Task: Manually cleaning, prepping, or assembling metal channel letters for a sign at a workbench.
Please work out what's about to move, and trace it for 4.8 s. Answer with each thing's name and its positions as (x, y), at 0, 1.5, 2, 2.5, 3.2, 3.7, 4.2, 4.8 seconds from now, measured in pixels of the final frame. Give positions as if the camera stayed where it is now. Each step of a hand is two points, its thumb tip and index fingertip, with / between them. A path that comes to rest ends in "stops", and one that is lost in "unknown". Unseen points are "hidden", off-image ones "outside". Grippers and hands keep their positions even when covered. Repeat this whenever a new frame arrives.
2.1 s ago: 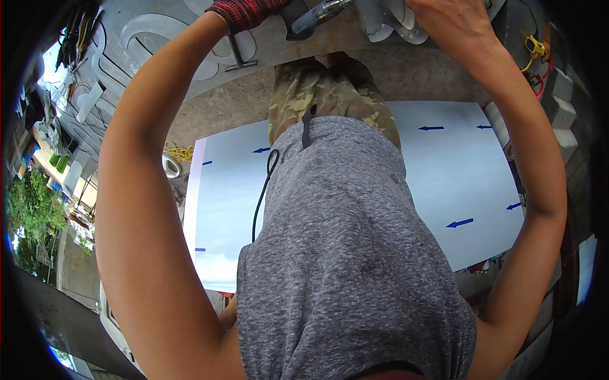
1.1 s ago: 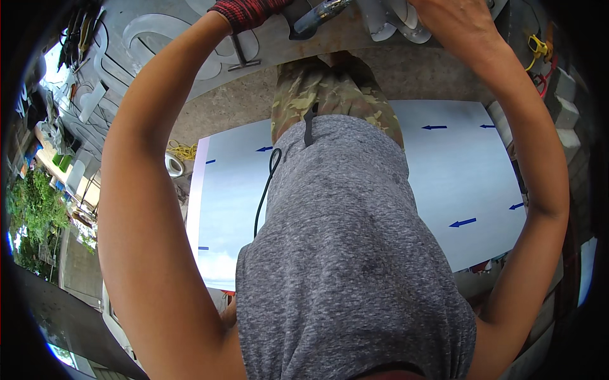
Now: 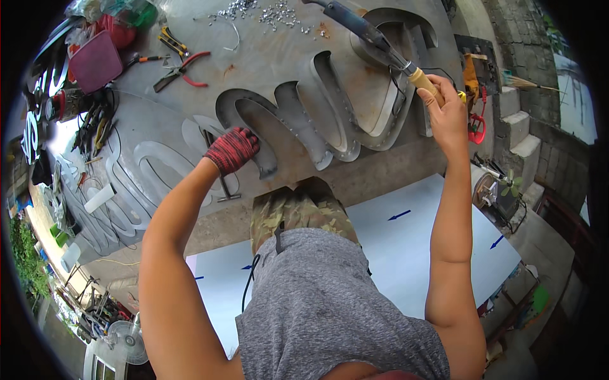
soldering iron with wooden handle: (390, 54) (337, 20) hidden hidden hidden outside stops
left hand: (248, 151)/(251, 146) (256, 153)/(256, 150) (254, 153)/(257, 148) (251, 151)/(255, 146) (251, 149)/(255, 146) (254, 158)/(255, 151) (251, 240)/(247, 238) (211, 243)/(209, 239)
right hand: (418, 87)/(423, 76) (343, 7)/outside (351, 105)/(355, 89) (346, 134)/(348, 118) (347, 153)/(347, 137) (347, 155)/(344, 140) (283, 160)/(270, 149) (231, 256)/(219, 248)

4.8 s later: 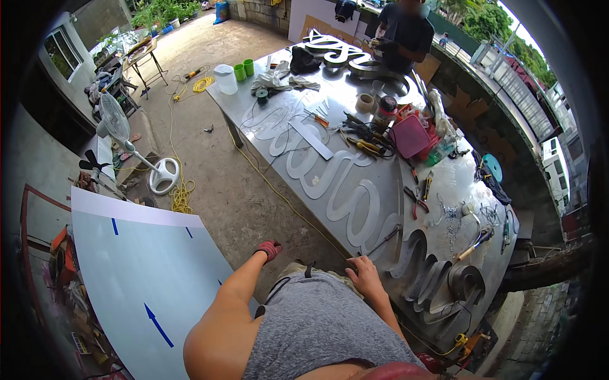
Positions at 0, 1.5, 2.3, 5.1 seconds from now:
left hand: (283, 250)/(280, 247) (268, 256)/(266, 256) (269, 264)/(267, 264) unknown

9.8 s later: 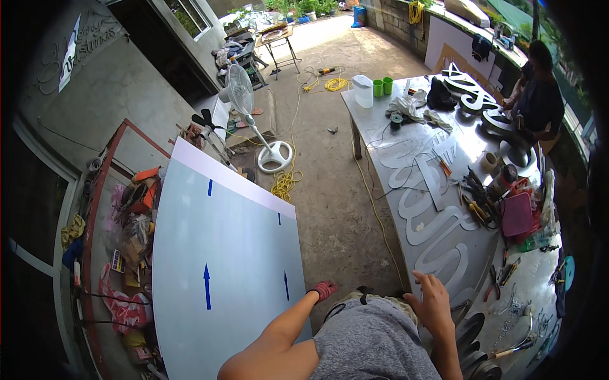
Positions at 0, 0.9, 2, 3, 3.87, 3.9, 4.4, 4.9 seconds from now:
right hand: (404, 304)/(412, 280) (366, 310)/(371, 292) (362, 316)/(365, 301) (364, 314)/(368, 297) (355, 309)/(362, 297) stops

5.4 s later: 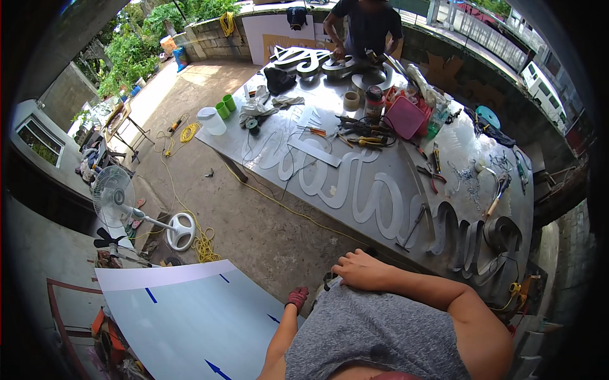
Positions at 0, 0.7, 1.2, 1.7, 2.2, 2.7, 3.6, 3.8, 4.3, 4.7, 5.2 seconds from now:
right hand: (343, 286)/(340, 273) (346, 283)/(344, 270) (346, 283)/(342, 270) (344, 284)/(342, 271) (343, 285)/(340, 271) (342, 285)/(340, 271) (341, 286)/(341, 272) (341, 286)/(341, 272) (341, 286)/(341, 273) (341, 287)/(341, 274) (353, 278)/(353, 266)

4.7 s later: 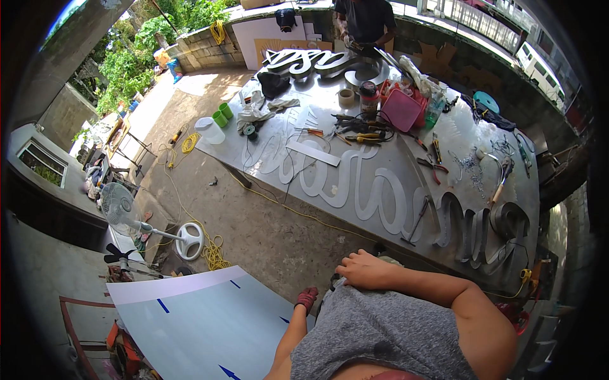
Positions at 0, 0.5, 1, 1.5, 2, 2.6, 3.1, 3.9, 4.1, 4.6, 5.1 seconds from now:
left hand: (316, 287)/(317, 288) (317, 279)/(319, 282) (332, 270)/(331, 272) (338, 275)/(336, 274) (337, 281)/(337, 277) (335, 273)/(333, 275) stops
right hand: (346, 287)/(346, 274) (357, 277)/(357, 265) (377, 263)/(376, 252) (385, 260)/(384, 248) stops

